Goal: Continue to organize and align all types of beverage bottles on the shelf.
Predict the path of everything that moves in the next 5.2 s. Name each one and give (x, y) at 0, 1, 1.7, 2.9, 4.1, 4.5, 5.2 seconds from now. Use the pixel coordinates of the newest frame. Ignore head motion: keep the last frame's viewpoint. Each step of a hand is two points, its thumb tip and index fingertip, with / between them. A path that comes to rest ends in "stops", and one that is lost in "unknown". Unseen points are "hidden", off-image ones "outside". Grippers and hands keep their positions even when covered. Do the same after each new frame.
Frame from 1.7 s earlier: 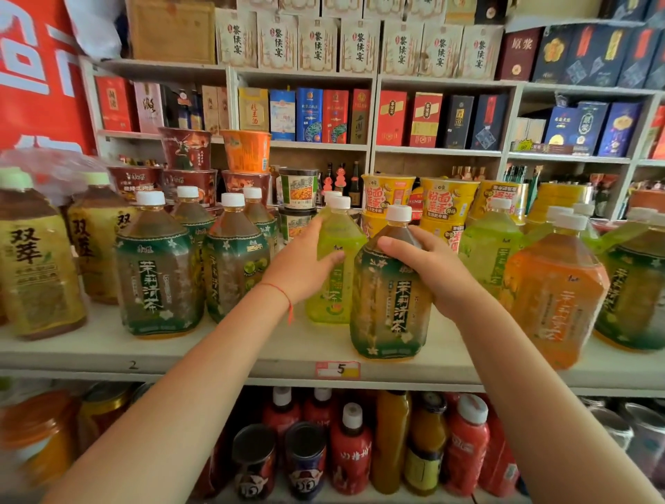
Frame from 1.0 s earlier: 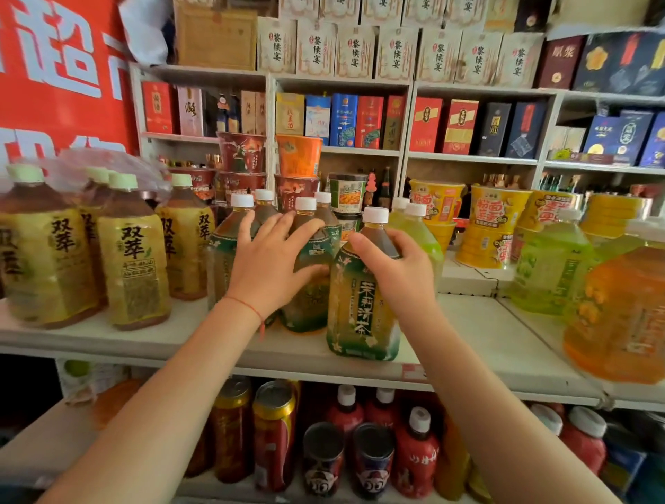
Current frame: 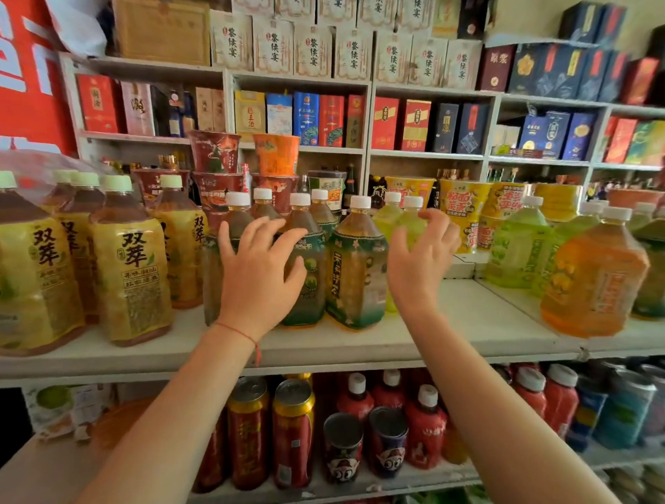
orange tea bottle: (595, 277) (595, 277) (595, 277) (584, 278) (543, 277) stops
light green tea bottle: (408, 249) (463, 257) (475, 248) (486, 234) stops
light green tea bottle: (389, 223) (403, 244) (395, 247) (459, 254) stops
light green tea bottle: hidden hidden hidden hidden (576, 263) (558, 260) (560, 247)
left hand: (297, 255)/(300, 232) (431, 252)/(394, 227) (420, 242)/(379, 215) (620, 265)/(589, 238) (603, 255)/(527, 235) (593, 259)/(529, 237) (651, 276)/(634, 255)
right hand: (403, 228)/(419, 217) (445, 248)/(472, 223) (456, 242)/(497, 216) (634, 223)/(617, 253) (552, 265)/(575, 251) (546, 266)/(550, 264) (638, 260)/outside

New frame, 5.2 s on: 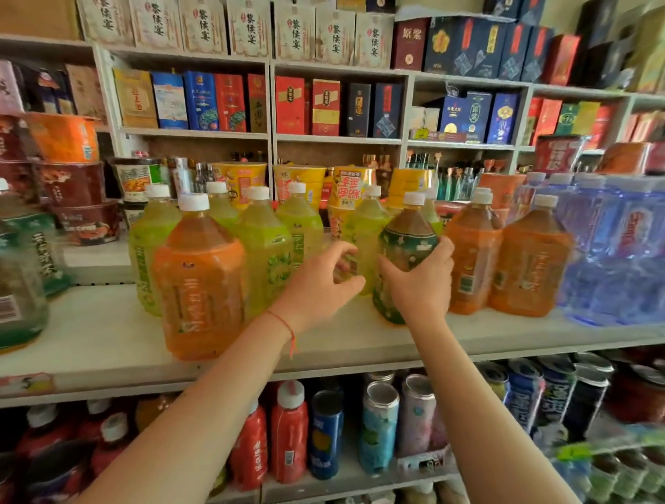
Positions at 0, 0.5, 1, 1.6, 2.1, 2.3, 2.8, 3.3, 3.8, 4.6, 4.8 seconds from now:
dark green label jasmine tea bottle: (405, 262) (365, 269) (201, 255) outside (82, 272) (78, 272) stops
orange tea bottle: (199, 284) (199, 284) (199, 284) (199, 284) (199, 284) (199, 284) (204, 280) (382, 274) (457, 272) (464, 271) (464, 271)
light green tea bottle: (366, 239) (366, 239) (366, 239) (366, 239) (366, 239) (366, 239) (366, 239) (366, 239) (366, 239) (359, 246) (347, 248)
left hand: (365, 275)/(361, 250) (337, 243)/(347, 238) (151, 208)/(150, 195) outside outside (3, 293)/outside (164, 249)/(187, 239) (369, 249)/(366, 239) (435, 251)/(447, 247) (302, 237)/(250, 202) (302, 238)/(251, 203)
right hand: (379, 255)/(437, 237) (358, 234)/(389, 220) (190, 184)/(230, 176) outside (36, 242)/(127, 222) (36, 262)/(116, 228) (150, 263)/(234, 214) (365, 254)/(410, 217) (449, 248)/(448, 225) (332, 220)/(377, 201) (324, 217)/(361, 196)

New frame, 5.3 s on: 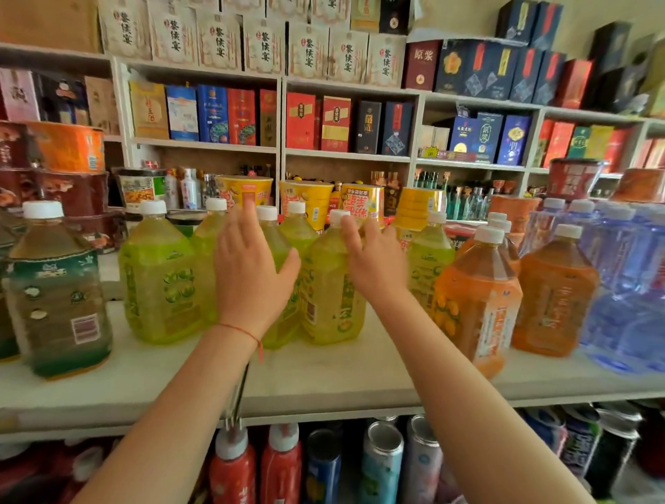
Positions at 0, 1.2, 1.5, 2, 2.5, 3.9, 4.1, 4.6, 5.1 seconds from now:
orange tea bottle: (478, 303) (478, 303) (478, 303) (478, 303) (478, 303) (577, 312) (584, 316) hidden hidden
light green tea bottle: (162, 279) (162, 279) (162, 279) (172, 281) (208, 299) (223, 301) (223, 301) (223, 301) hidden
light green tea bottle: (273, 281) (273, 281) (273, 281) (253, 284) (247, 282) (278, 278) (278, 278) (278, 278) hidden
light green tea bottle: (429, 265) (382, 279) (389, 273) (389, 273) (389, 273) (389, 273) (389, 273) hidden hidden
left hand: (295, 247)/(250, 199) (361, 258)/(356, 236) (235, 239)/(210, 209) (206, 254)/(146, 224) (218, 258)/(175, 221) (515, 305)/(502, 286) (382, 295)/(391, 297) outside outside
right hand: (346, 223)/(360, 220) (370, 227)/(360, 229) (325, 213)/(334, 191) (235, 245)/(249, 230) (267, 237)/(263, 221) (528, 282)/(520, 268) (461, 299)/(447, 306) (6, 354)/outside outside

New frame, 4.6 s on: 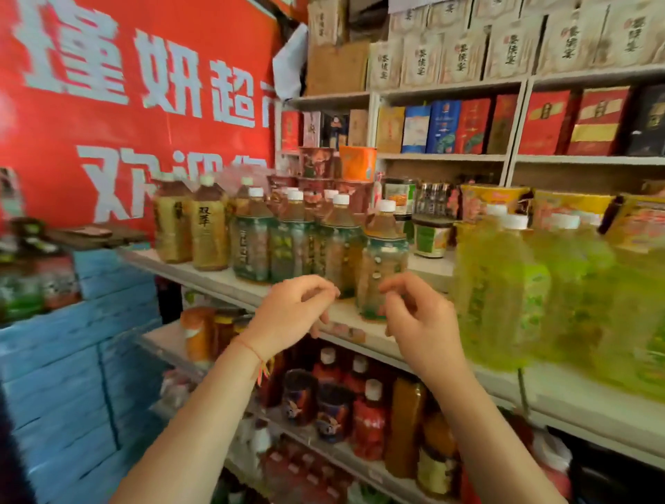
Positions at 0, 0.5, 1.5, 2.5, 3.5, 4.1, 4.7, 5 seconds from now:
yellow label tea bottle: (173, 220) (173, 220) (150, 218) (174, 214) (156, 212) (153, 212) (156, 216) (170, 220)
yellow label tea bottle: (210, 229) (210, 229) (180, 213) (196, 226) stops
yellow label tea bottle: hidden hidden (110, 185) (110, 185) (171, 206) (169, 207) hidden hidden
left hand: (331, 288)/(342, 293) (187, 229)/(177, 203) (145, 208)/(149, 186) (176, 213)/(170, 185) (156, 211)/(159, 184) (155, 212)/(157, 184) (146, 207)/(149, 188) (159, 201)/(175, 209)
right hand: (387, 293)/(376, 294) (200, 249)/(213, 219) (164, 204)/(172, 191) (187, 217)/(207, 197) (195, 192)/(215, 196) (186, 187)/(219, 187) (186, 186)/(175, 199) (184, 206)/(180, 213)

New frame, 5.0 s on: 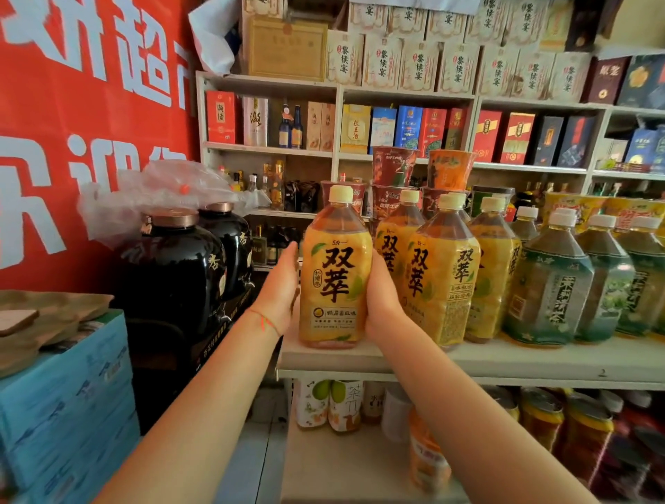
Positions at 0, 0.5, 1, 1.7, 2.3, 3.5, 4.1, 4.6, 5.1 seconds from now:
yellow label tea bottle: (442, 276) (442, 276) (442, 276) (438, 281) (480, 286) (483, 288) (449, 285) (423, 281) (422, 281)
yellow label tea bottle: (398, 244) (398, 244) (398, 244) (398, 244) (398, 244) (393, 259) (389, 257) (385, 246) (385, 246)
left hand: (296, 240)/(326, 251) (306, 253)/(335, 270) (408, 248)/(421, 261) (491, 300)/(410, 230) (436, 282)/(441, 271) (428, 273)/(368, 243) (387, 251)/(395, 242) (400, 247)/(414, 244) (425, 256)/(399, 234)
right hand: (366, 246)/(339, 257) (362, 256)/(332, 263) (458, 233)/(471, 211) (438, 269)/(453, 217) (452, 254)/(511, 216) (460, 258)/(503, 221) (455, 234)/(461, 217) (422, 263)/(431, 243) (471, 241)/(450, 242)

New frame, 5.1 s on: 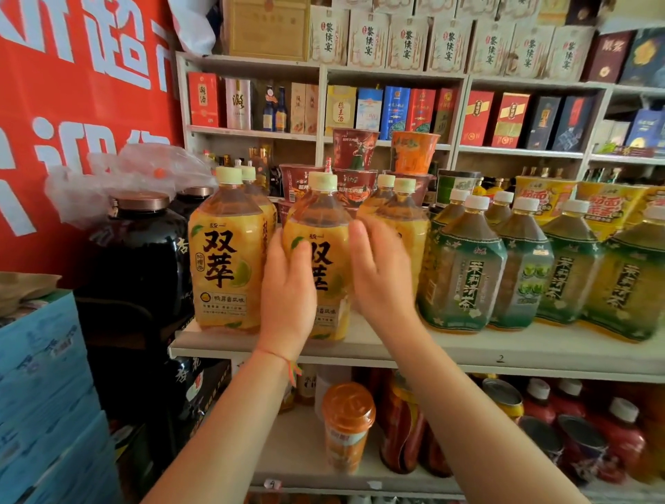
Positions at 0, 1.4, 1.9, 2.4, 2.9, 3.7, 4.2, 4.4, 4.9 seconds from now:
yellow label tea bottle: (403, 244) (523, 266) (503, 275) (495, 273) (493, 275) (476, 275) (425, 269) (421, 269) (415, 259)
yellow label tea bottle: (376, 206) (376, 206) (376, 206) (385, 237) (394, 249) (409, 259) (392, 222) (392, 222) hidden
left hand: (305, 237)/(296, 215) (528, 297)/(462, 254) (443, 241)/(431, 257) (409, 248)/(346, 213) (416, 263)/(349, 225) (395, 251)/(373, 239) (402, 251)/(378, 231) (418, 261)/(384, 223) (439, 273)/(428, 219)
right hand: (353, 222)/(349, 224) (496, 180)/(501, 210) (483, 196)/(490, 215) (477, 201)/(488, 214) (480, 201)/(489, 215) (451, 184)/(451, 218) (416, 181)/(425, 220) (409, 184)/(414, 222) (462, 197)/(470, 186)

